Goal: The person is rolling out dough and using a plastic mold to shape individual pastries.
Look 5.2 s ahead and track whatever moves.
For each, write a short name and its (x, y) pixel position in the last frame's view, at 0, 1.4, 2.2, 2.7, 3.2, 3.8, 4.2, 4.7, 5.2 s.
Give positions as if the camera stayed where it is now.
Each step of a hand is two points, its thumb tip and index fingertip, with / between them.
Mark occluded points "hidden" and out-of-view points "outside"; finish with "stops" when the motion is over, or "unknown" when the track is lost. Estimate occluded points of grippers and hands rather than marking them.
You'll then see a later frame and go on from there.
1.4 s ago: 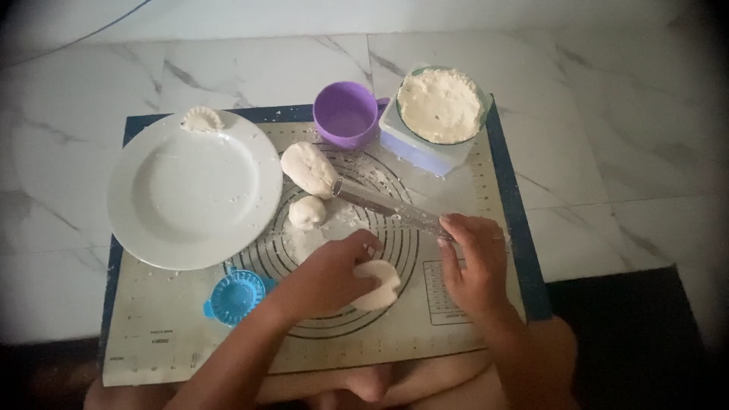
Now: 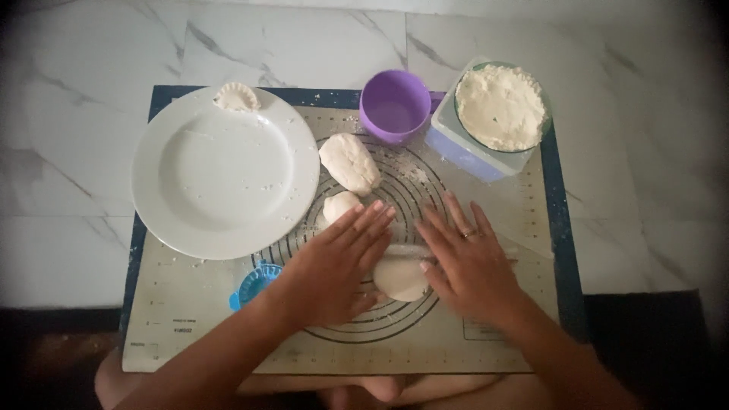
clear acrylic rolling pin: (424, 252) (419, 312) (466, 221) (466, 217) (467, 219) (424, 283) (416, 276) (400, 303) (398, 331)
flat dough round: (401, 274) (401, 274) (405, 277) (398, 276) (403, 280) (388, 302) stops
left hand: (387, 300)/(394, 231) (385, 393)/(397, 352) (425, 279)/(408, 230) (405, 277)/(402, 243) (402, 288)/(416, 246) (354, 310)/(348, 295) (374, 298)/(372, 231) (357, 345)/(361, 273) (346, 394)/(358, 330)
right hand: (421, 262)/(413, 225) (443, 316)/(428, 294) (474, 246)/(486, 226) (476, 244)/(489, 224) (477, 245)/(489, 226) (453, 286)/(441, 266) (418, 278)/(410, 259) (406, 311)/(405, 270) (408, 361)/(405, 316)

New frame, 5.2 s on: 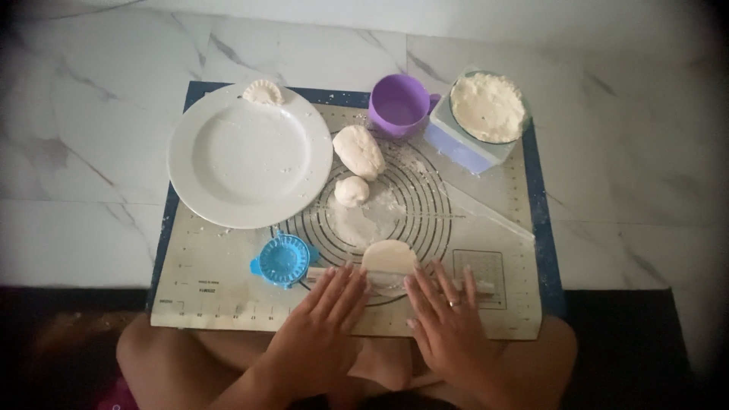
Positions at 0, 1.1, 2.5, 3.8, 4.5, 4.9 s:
clear acrylic rolling pin: (401, 281) (466, 212) (477, 214) stops
blue plastic pastry mold: (285, 260) (310, 235) (356, 143) (359, 143) (362, 143) (387, 168)
flat dough round: (390, 266) (390, 266) (388, 272) (392, 280) (416, 274) (435, 225)
left hand: (353, 344)/(365, 287) (291, 228)/(289, 212) (344, 140)/(339, 122) (344, 138)/(339, 121) (347, 138)/(342, 122) (362, 167)/(372, 148)
right hand: (408, 321)/(406, 279) (473, 236)/(479, 204) (378, 291)/(383, 250) (395, 298)/(387, 274) (413, 280)/(407, 266) (447, 220)/(442, 214)

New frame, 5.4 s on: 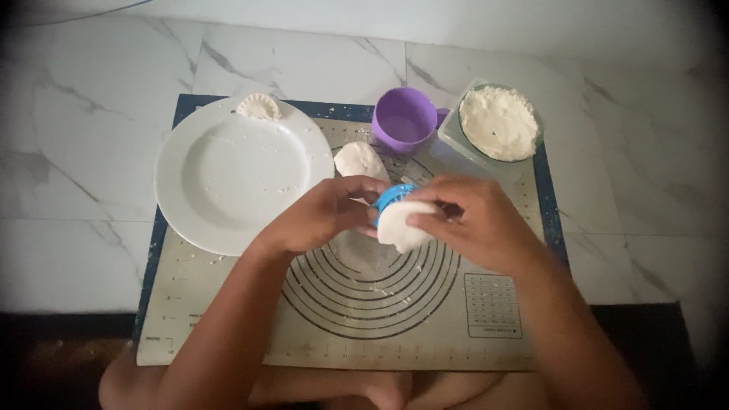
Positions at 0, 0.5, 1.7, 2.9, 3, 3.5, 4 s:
blue plastic pastry mold: (398, 204) (382, 190) (375, 203) (380, 204) (378, 200) (373, 183) (343, 171)
flat dough round: (408, 224) (402, 197) (393, 201) (384, 200) (382, 195) (377, 180) (355, 174)
lump of dough trimmings: hidden hidden hidden hidden hidden (411, 179) (395, 209)
left hand: (376, 212)/(393, 189) (366, 200)/(380, 178) (370, 218)/(385, 197) (390, 223)/(382, 191) (384, 221)/(378, 186) (376, 205)/(370, 177) (336, 182)/(344, 160)
right hand: (415, 219)/(406, 204) (408, 189)/(412, 139) (396, 203)/(383, 190) (396, 223)/(390, 186) (398, 213)/(388, 178) (405, 193)/(398, 171) (390, 212)/(388, 202)

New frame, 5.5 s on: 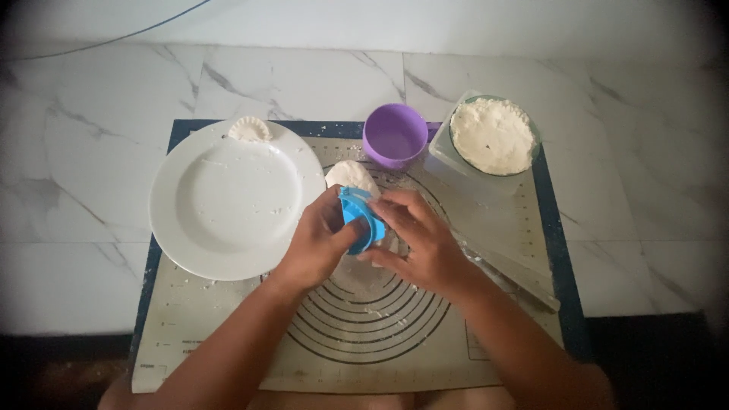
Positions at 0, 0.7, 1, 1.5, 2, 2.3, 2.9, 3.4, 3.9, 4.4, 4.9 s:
blue plastic pastry mold: (360, 219) (350, 208) (346, 201) (342, 195) (352, 201) (353, 199) (315, 173) stops
flat dough round: (366, 210) (355, 194) (350, 187) (350, 188) (357, 188) (358, 187) hidden hidden hidden hidden hidden
lump of dough trimmings: (383, 257) (383, 257) (383, 257) (383, 257) (383, 257) (383, 257) (383, 257) (377, 251) (378, 251) (379, 250) (368, 249)
left hand: (368, 227)/(368, 215) (355, 210)/(358, 202) (346, 204)/(352, 197) (338, 192)/(346, 187) (358, 203)/(361, 194) (357, 198)/(360, 192) (314, 166)/(317, 161) (314, 166)/(318, 158) (311, 168)/(313, 160) (308, 165)/(310, 154) (318, 168)/(315, 158)
right hand: (363, 255)/(367, 205) (364, 240)/(367, 210) (370, 232)/(366, 213) (382, 227)/(381, 206) (378, 225)/(377, 211) (377, 222)/(374, 214) (387, 228)/(376, 225) (384, 270)/(372, 238) (354, 244)/(343, 224) (386, 227)/(384, 206) (344, 263)/(379, 225)

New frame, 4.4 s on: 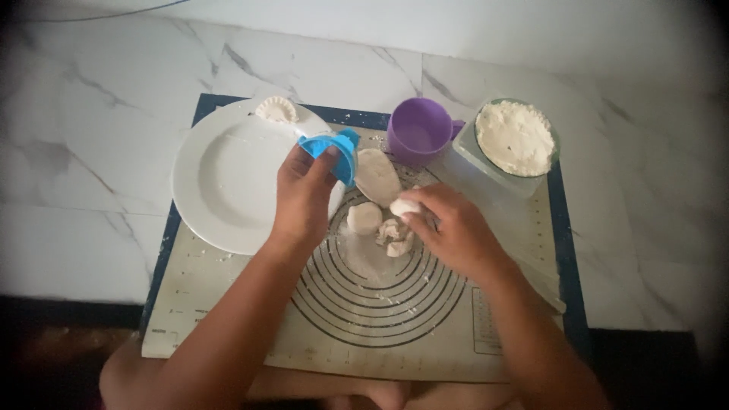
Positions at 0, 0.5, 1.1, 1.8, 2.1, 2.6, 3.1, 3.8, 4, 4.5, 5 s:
lump of dough trimmings: (395, 237) (381, 236) (384, 233) (402, 254) (400, 252) (400, 258) (401, 265) (401, 265) (404, 270) (410, 262) (407, 262)
left hand: (336, 147)/(335, 138) (345, 151)/(340, 142) stops
right hand: (404, 215)/(403, 194) (356, 249)/(392, 215) (376, 228)/(389, 217) (394, 274)/(407, 215) (377, 251)/(381, 210) (376, 263)/(379, 220) (382, 257)/(381, 247) (376, 258)/(380, 249) (383, 259)/(390, 261) (410, 285)/(418, 237) (410, 285)/(431, 229)

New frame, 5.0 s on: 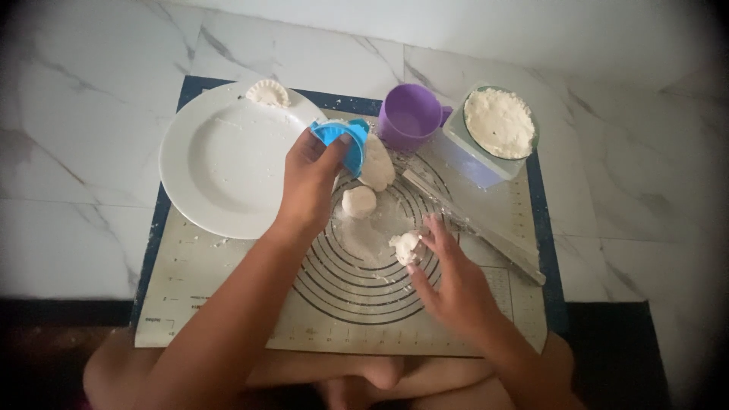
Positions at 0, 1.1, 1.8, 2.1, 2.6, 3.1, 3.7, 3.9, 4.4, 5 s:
lump of dough trimmings: (407, 247) (403, 250) (406, 249) (404, 251) (385, 227) (404, 255) (428, 290) (428, 278) (405, 283) (374, 280)
right hand: (409, 269)/(429, 216) (411, 256)/(416, 223) (420, 263)/(433, 226) (388, 279)/(416, 221) (373, 222)/(389, 213) (379, 217)/(378, 204) (415, 302)/(427, 266) (417, 289)/(421, 268) (395, 292)/(400, 272) (367, 282)/(379, 271)

